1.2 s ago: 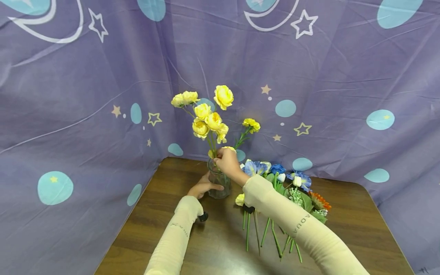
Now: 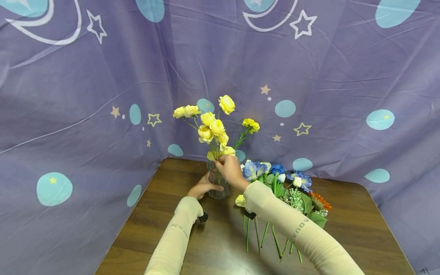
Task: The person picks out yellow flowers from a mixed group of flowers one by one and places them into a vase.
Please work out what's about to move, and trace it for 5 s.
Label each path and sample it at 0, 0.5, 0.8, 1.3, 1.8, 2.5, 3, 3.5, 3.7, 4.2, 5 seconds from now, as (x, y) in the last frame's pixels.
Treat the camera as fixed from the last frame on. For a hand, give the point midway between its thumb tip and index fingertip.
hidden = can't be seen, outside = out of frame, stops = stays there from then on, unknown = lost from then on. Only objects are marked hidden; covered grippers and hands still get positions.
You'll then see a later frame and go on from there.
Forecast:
yellow multi-bloom rose spray: (207, 133) (202, 137) (201, 138) (197, 140) (195, 143) (198, 137) (203, 133) (202, 133) stops
right hand: (211, 164) (211, 167) (211, 168) (210, 168) (210, 167) (210, 164) (210, 163) (209, 162) (210, 163) (211, 163) (216, 156)

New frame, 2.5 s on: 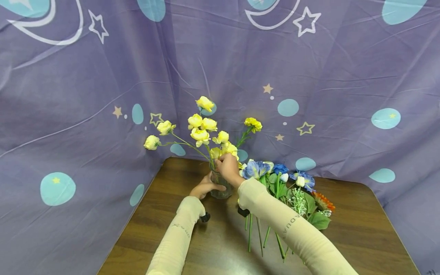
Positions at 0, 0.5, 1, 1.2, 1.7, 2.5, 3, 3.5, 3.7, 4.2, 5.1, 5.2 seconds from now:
right hand: (211, 164) (212, 162) (211, 161) (212, 163) (212, 163) (218, 156) (230, 155) (243, 164) (247, 170) (252, 187) (254, 211) (254, 211)

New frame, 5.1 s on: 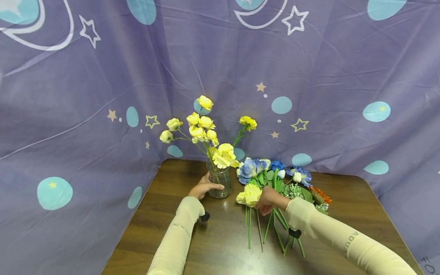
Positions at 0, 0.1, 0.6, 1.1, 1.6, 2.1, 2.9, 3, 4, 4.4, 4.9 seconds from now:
yellow iris with thin stem: (250, 197) (250, 197) (250, 197) (250, 197) (250, 197) (250, 197) (251, 197) (251, 197) (254, 193) (260, 185) (261, 178)
right hand: (252, 208) (252, 209) (251, 211) (252, 213) (251, 217) (251, 218) (251, 219) (251, 219) (253, 215) (255, 207) (254, 197)

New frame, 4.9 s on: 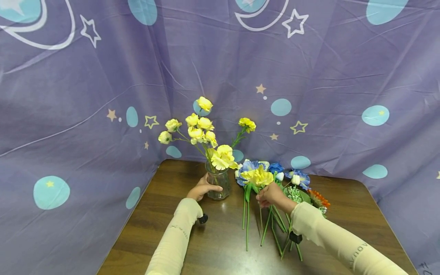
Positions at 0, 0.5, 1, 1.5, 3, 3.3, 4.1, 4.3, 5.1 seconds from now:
yellow iris with thin stem: (259, 180) (260, 174) (261, 169) (265, 160) (263, 125) (254, 125) (234, 134) (231, 135) (226, 142)
right hand: (252, 199) (251, 194) (254, 191) (256, 181) (245, 143) (236, 142) (232, 153) (232, 153) (223, 155)

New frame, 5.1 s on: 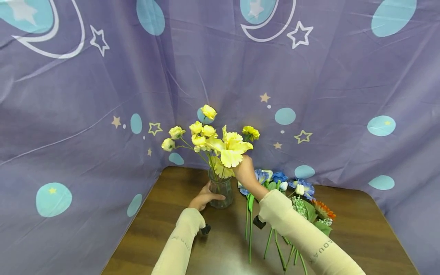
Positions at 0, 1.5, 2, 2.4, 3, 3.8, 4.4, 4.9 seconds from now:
yellow iris with thin stem: (230, 150) (218, 160) (215, 162) (213, 163) (212, 165) (210, 175) stops
right hand: (226, 162) (218, 167) (219, 171) (220, 175) (221, 176) (221, 176) (222, 173) (224, 172)

